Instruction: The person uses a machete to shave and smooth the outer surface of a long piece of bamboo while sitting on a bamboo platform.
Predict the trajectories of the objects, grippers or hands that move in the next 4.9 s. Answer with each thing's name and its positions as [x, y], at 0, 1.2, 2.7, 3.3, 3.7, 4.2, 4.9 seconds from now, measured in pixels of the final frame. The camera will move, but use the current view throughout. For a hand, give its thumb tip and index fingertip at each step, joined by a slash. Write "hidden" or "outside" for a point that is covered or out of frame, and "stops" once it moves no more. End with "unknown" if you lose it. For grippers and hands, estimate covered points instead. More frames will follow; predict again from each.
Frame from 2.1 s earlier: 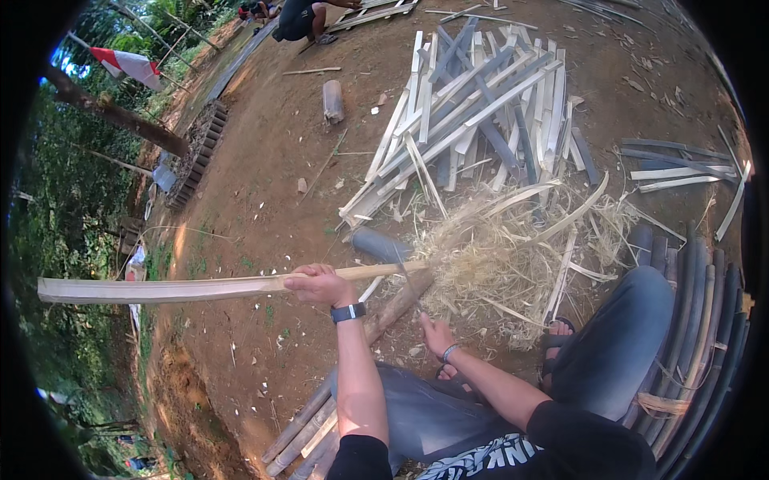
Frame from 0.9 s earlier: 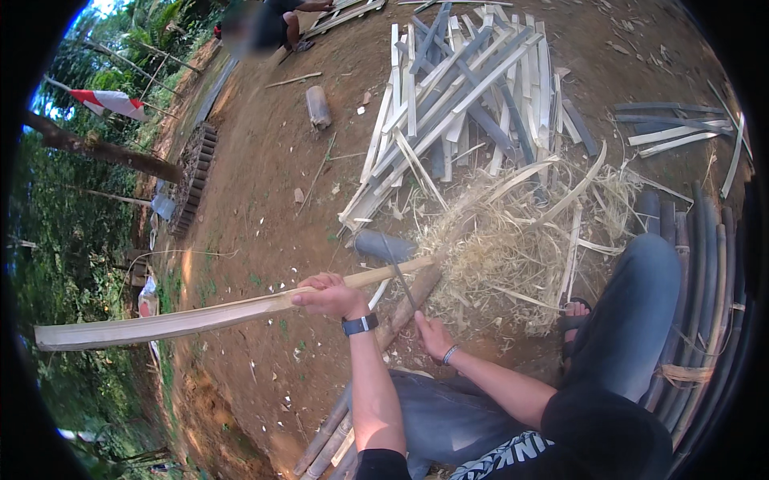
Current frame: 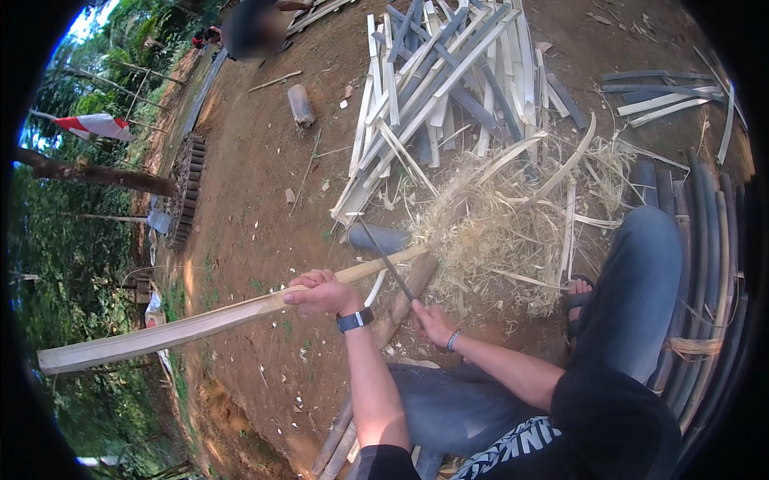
long bamboo strip: [258, 307] [259, 317] [276, 299] [266, 297] [251, 309] [257, 307] [266, 298]
machete: [394, 271] [393, 277] [416, 269] [411, 282] [385, 272] [362, 279] [396, 263]
left hand: [279, 300]/[310, 291] [277, 310]/[307, 296] [283, 297]/[311, 289] [289, 289]/[318, 281] [276, 300]/[305, 289] stops
right hand: [415, 300]/[424, 328] [410, 303]/[423, 334] [420, 289]/[428, 316] [419, 298]/[432, 324] [412, 302]/[424, 331] [393, 315]/[411, 340] [415, 289]/[429, 319]

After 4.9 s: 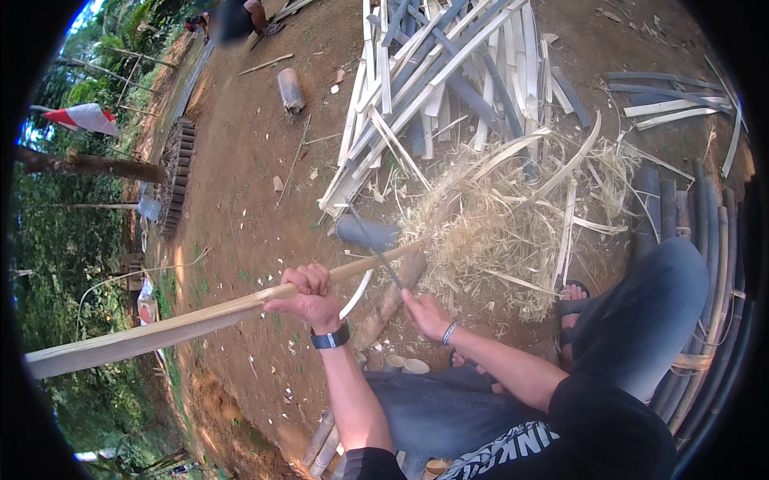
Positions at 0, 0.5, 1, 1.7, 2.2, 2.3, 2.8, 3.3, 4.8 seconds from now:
long bamboo strip: [246, 306] [255, 307] [261, 308] [208, 299] [159, 362] [160, 360] [202, 391] [255, 415] [273, 362]
machete: [384, 262] [373, 258] [403, 255] [363, 250] [405, 276] [410, 278] [379, 288] [405, 278] [359, 289]
left hand: [261, 311]/[302, 294] [269, 313]/[310, 296] [276, 320]/[317, 295] [242, 319]/[278, 272] [92, 364]/[100, 331] [81, 363]/[89, 330] [107, 432]/[151, 418] outside/[187, 477] [138, 460]/[173, 450]
right hand: [404, 291]/[419, 322] [402, 295]/[420, 324] [419, 283]/[430, 314] [392, 285]/[414, 310] [423, 308]/[443, 323] [423, 308]/[445, 322] [410, 320]/[429, 344] [429, 306]/[443, 337] [388, 327]/[413, 346]

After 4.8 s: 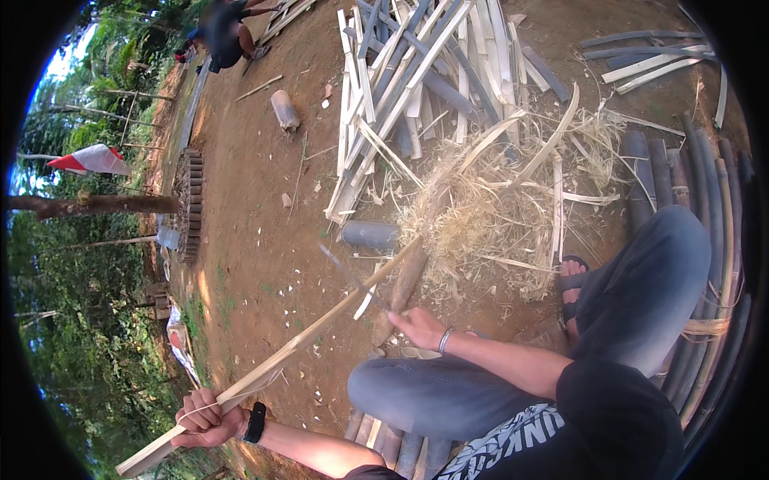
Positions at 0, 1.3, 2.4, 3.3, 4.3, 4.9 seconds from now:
long bamboo strip: [286, 352] [281, 342] [267, 356] [288, 365] [290, 338] [288, 331]
machete: [361, 286] [411, 268] [415, 287] [417, 287] [363, 291] [440, 258]
left hand: [171, 439]/[202, 431] [156, 423]/[188, 418] [168, 438]/[189, 407] [189, 463]/[207, 427] [163, 420]/[184, 395] [154, 411]/[175, 384]
right hand: [389, 317]/[416, 332] [419, 286]/[441, 310] [425, 305]/[442, 334] [425, 302]/[443, 330] [402, 313]/[428, 328] [441, 273]/[456, 297]

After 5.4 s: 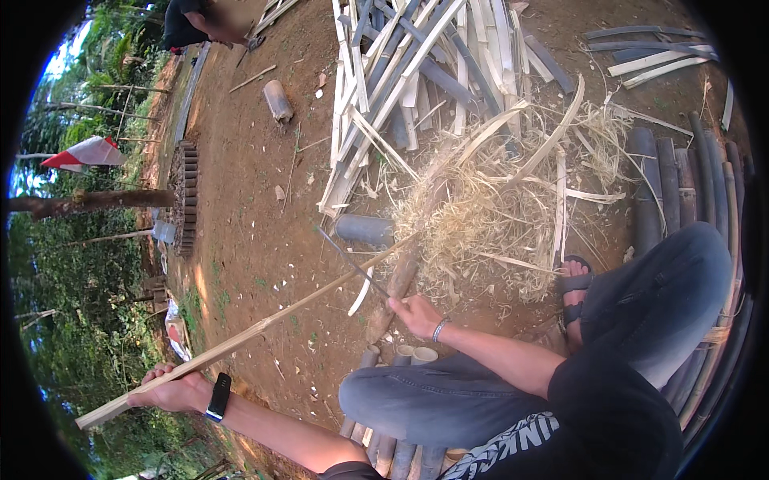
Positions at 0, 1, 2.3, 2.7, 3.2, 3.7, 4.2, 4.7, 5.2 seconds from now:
long bamboo strip: [262, 325] [260, 324] [267, 327] [267, 327] [262, 329] [259, 325] [265, 317] [256, 324] [197, 342]
machete: [362, 271] [389, 272] [391, 266] [387, 263] [407, 262] [418, 255] [434, 256] [405, 269] [369, 263]
left hand: [130, 404]/[152, 381] [127, 397]/[147, 376] [129, 410]/[148, 385] [131, 415]/[150, 387] [132, 412]/[151, 385] [128, 405]/[146, 379] [122, 398]/[141, 372] [125, 399]/[146, 374] [100, 364]/[129, 334]
right hand: [392, 298]/[415, 320] [402, 294]/[424, 314] [404, 289]/[427, 311] [405, 280]/[428, 303] [412, 282]/[434, 305] [422, 273]/[439, 299] [431, 274]/[448, 298] [420, 290]/[439, 311] [381, 305]/[398, 313]

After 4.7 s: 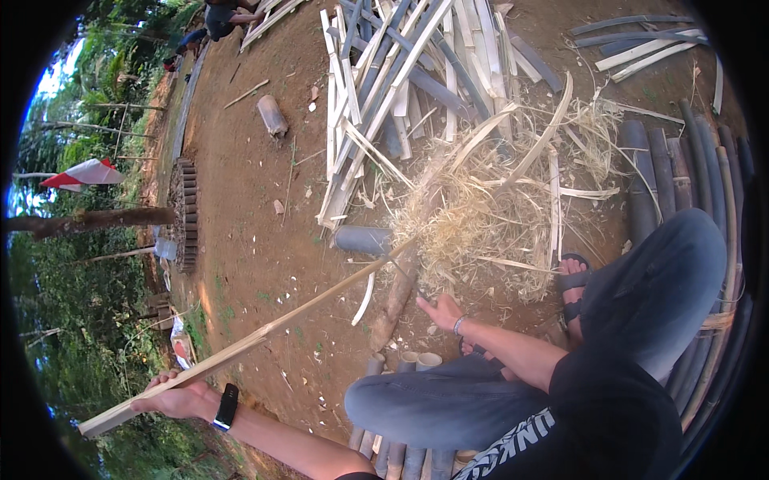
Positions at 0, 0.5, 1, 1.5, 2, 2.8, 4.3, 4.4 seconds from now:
long bamboo strip: [261, 334] [205, 350] [195, 327] [195, 324] [148, 354] [311, 260] [330, 341] [325, 338]
machete: [405, 275] [368, 270] [366, 267] [384, 270] [373, 200] [319, 285] [381, 210] [384, 210]
left hand: [136, 409]/[155, 384] [112, 374]/[139, 345] [108, 345]/[140, 332] [111, 346]/[142, 338] [63, 355]/[88, 351] [57, 199]/[77, 197] [337, 383]/[356, 365] [330, 384]/[343, 362]
right hand: [420, 294]/[440, 314] [382, 311]/[400, 318] [392, 319]/[400, 319] [401, 316]/[411, 317] [402, 270]/[428, 264] [415, 396]/[426, 373] [403, 280]/[412, 271] [403, 273]/[416, 270]

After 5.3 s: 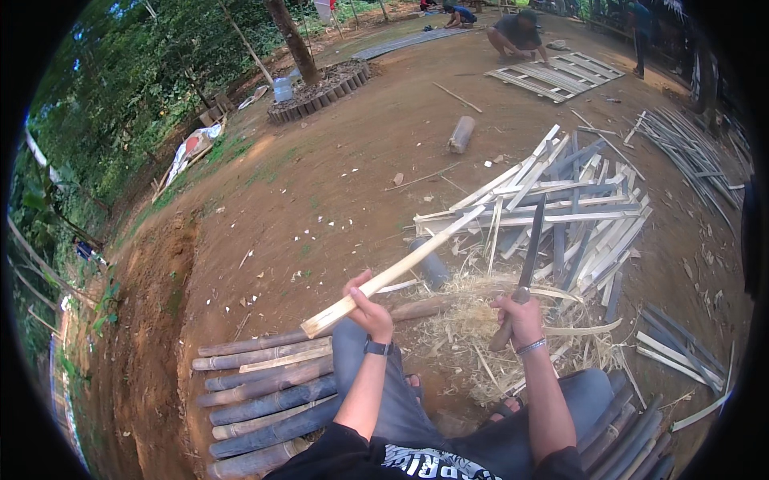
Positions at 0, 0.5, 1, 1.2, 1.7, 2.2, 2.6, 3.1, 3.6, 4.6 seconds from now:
long bamboo strip: [399, 269] [335, 124] [417, 183] [438, 177] [453, 181] [483, 182] [496, 183] [488, 188] [509, 191] [517, 203]
left hand: [349, 288]/[357, 278] [235, 22]/[275, 44] [352, 4]/[385, 38] outside/[421, 24] [420, 28]/[441, 41] [485, 35]/[478, 30] [510, 35]/[502, 29] [492, 24]/[511, 29] [514, 37]/[522, 31] [517, 62]/[550, 97]

